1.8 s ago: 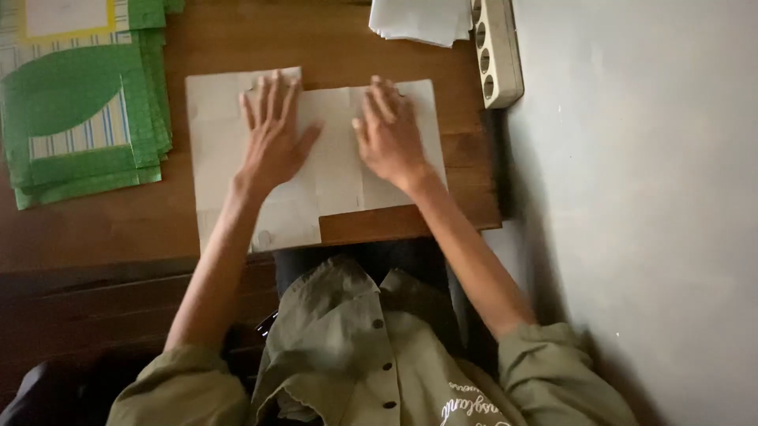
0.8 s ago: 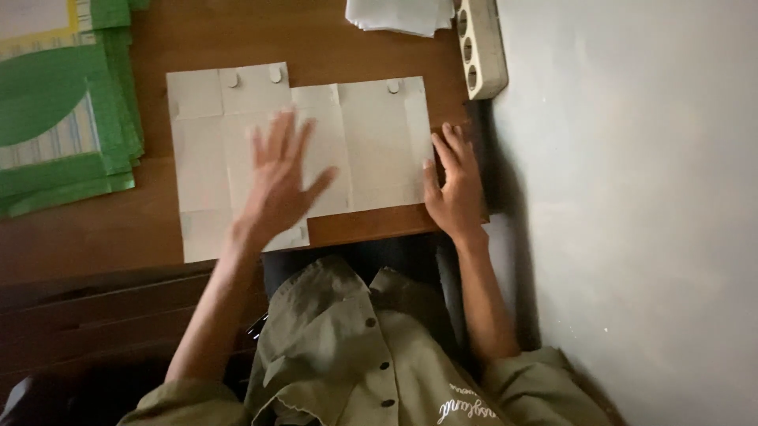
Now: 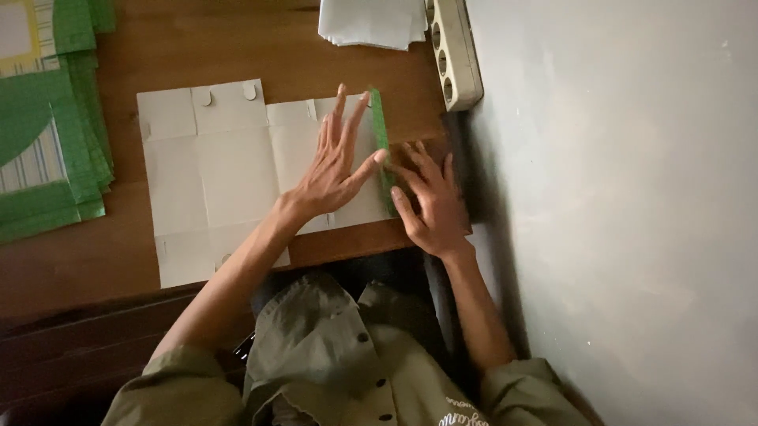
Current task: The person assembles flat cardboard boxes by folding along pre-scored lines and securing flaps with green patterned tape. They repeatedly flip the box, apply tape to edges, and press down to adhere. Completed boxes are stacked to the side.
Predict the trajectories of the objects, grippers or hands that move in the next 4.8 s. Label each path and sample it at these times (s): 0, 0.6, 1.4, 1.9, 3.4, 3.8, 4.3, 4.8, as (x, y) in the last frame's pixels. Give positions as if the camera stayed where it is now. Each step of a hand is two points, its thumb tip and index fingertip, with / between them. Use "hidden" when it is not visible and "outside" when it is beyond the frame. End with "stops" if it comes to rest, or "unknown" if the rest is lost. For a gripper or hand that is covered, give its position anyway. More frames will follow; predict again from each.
left hand: (387, 155)/(371, 96) (383, 186)/(375, 123) (381, 198)/(372, 131) (378, 198)/(373, 131) (378, 198)/(371, 131) (378, 198)/(371, 133) (377, 198)/(371, 134) (368, 171)/(349, 96)
right hand: (392, 186)/(386, 168) (394, 183)/(396, 156) (388, 139)/(400, 137) (383, 122)/(396, 122) (383, 116)/(394, 111) (389, 166)/(398, 155) (384, 154)/(388, 138) (377, 148)/(363, 146)

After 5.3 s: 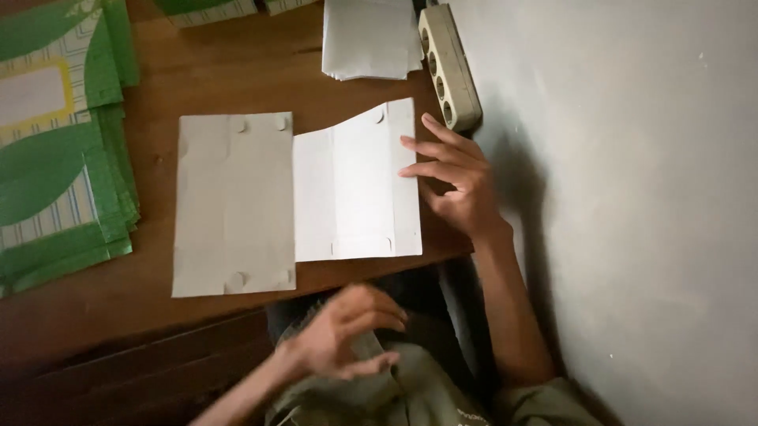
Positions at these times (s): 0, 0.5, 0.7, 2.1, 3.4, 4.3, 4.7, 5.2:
flat green and white cardboard box blank: (296, 198) (279, 193) (247, 148) (290, 193) stops
left hand: (400, 356)/(403, 330) (292, 253)/(270, 238) (238, 225)/(154, 191) (397, 170)/(377, 114) (395, 223)/(380, 155) stops
right hand: (418, 164)/(404, 172) (429, 175)/(428, 167) (423, 161)/(427, 157) (404, 182)/(395, 165) (397, 184)/(412, 172) (393, 184)/(403, 162) (403, 207)/(406, 184) (392, 148)/(403, 132)

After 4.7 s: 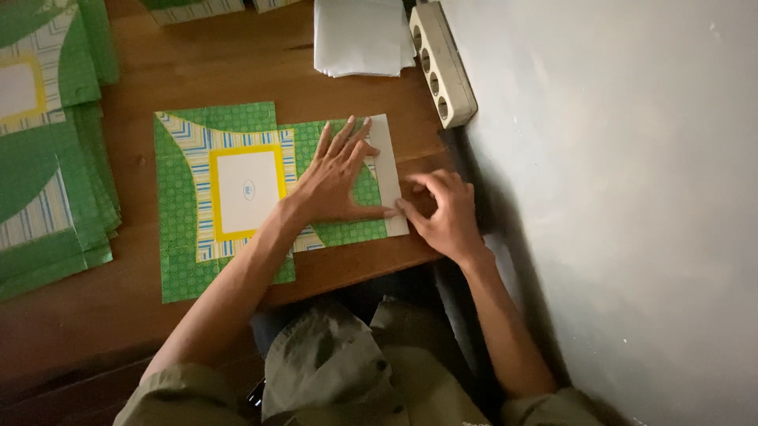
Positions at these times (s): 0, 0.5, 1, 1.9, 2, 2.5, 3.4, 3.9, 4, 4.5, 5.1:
flat green and white cardboard box blank: (284, 193) (282, 192) (284, 192) (283, 193) (282, 194) (286, 194) (279, 155) (270, 145) (290, 134) (325, 105) (328, 121)
left hand: (395, 220)/(377, 156) (396, 220)/(378, 154) (396, 218)/(379, 154) (395, 220)/(377, 154) (396, 220)/(378, 154) (397, 222)/(379, 133) (272, 209)/(258, 183) (173, 144)/(157, 122) (181, 135)/(171, 115) (217, 67)/(231, 66) (360, 206)/(346, 125)
right hand: (404, 205)/(407, 181) (390, 146)/(400, 129) (390, 166)/(400, 139) (394, 175)/(399, 148) (389, 160)/(397, 135) (393, 144)/(413, 108) (413, 137)/(399, 123) (347, 279)/(320, 277) (349, 257)/(325, 252) (343, 244)/(324, 239) (399, 231)/(386, 216)

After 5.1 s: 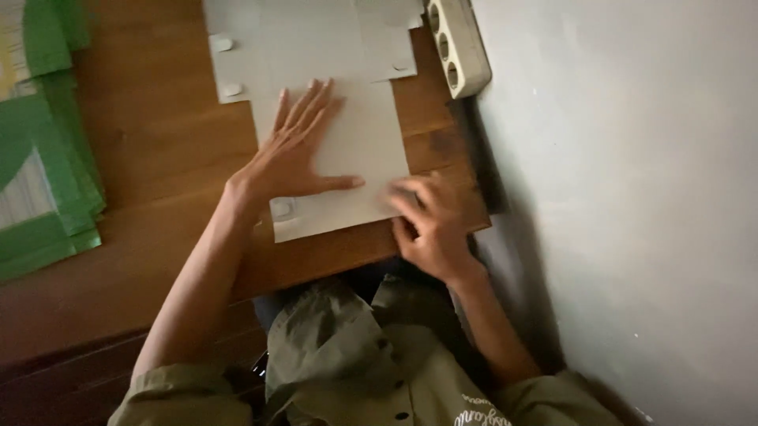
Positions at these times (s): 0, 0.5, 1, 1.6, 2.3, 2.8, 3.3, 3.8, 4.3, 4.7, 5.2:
flat green and white cardboard box blank: (322, 89) (321, 92) (322, 92) (320, 91) (318, 91) (317, 93) (316, 93) (316, 93) (316, 93) (312, 104) (308, 104)
left hand: (358, 183)/(343, 94) (374, 212)/(361, 113) (389, 201)/(370, 115) (385, 214)/(373, 117) (385, 214)/(374, 117) (383, 215)/(371, 120) (383, 213)/(371, 119) (384, 213)/(371, 119) (384, 216)/(370, 120) (322, 239)/(278, 187) (328, 300)/(275, 246)
right hand: (399, 211)/(386, 196) (415, 195)/(413, 175) (397, 201)/(411, 166) (391, 199)/(413, 161) (389, 199)/(407, 154) (391, 212)/(406, 159) (382, 187)/(408, 158) (388, 201)/(406, 157) (388, 203)/(406, 156) (390, 196)/(375, 158) (380, 205)/(344, 168)

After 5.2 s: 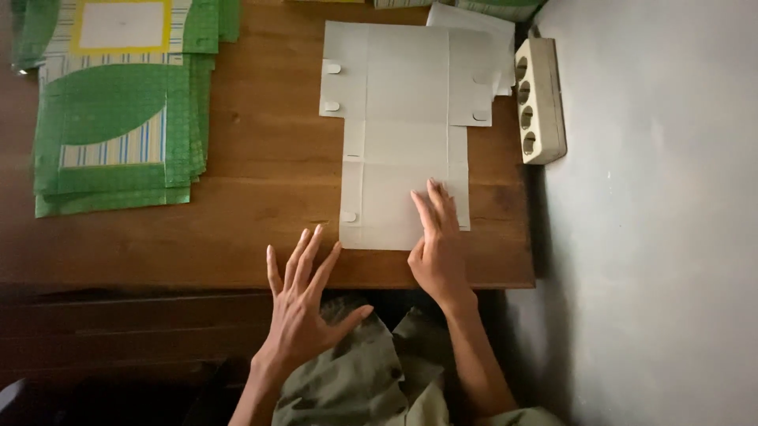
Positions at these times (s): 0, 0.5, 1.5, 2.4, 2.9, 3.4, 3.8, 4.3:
left hand: (371, 306)/(341, 243) (388, 301)/(375, 249) (365, 259)/(386, 177) (370, 229)/(386, 178) (365, 253)/(387, 175) (364, 255)/(385, 177) (371, 229)/(385, 179) (365, 249)/(391, 185)
right hand: (435, 234)/(414, 193) (418, 222)/(415, 194) (379, 232)/(408, 187) (378, 233)/(407, 189) (378, 231)/(406, 186) (377, 232)/(404, 187) (377, 233)/(406, 187) (381, 238)/(396, 201)

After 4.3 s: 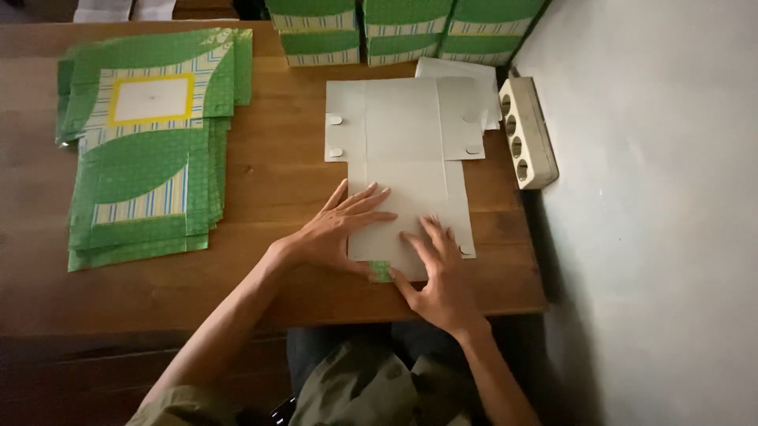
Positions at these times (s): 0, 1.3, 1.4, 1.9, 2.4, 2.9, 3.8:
left hand: (375, 283)/(395, 220) (363, 276)/(373, 250) (365, 268)/(379, 226) (396, 282)/(373, 254) (452, 299)/(422, 245) (453, 300)/(446, 253) (455, 300)/(446, 252)
right hand: (389, 271)/(401, 234) (453, 269)/(462, 273) (455, 262)/(468, 271) (444, 257)/(457, 254) (452, 255)/(450, 252) (452, 251)/(462, 225) (452, 250)/(465, 220)

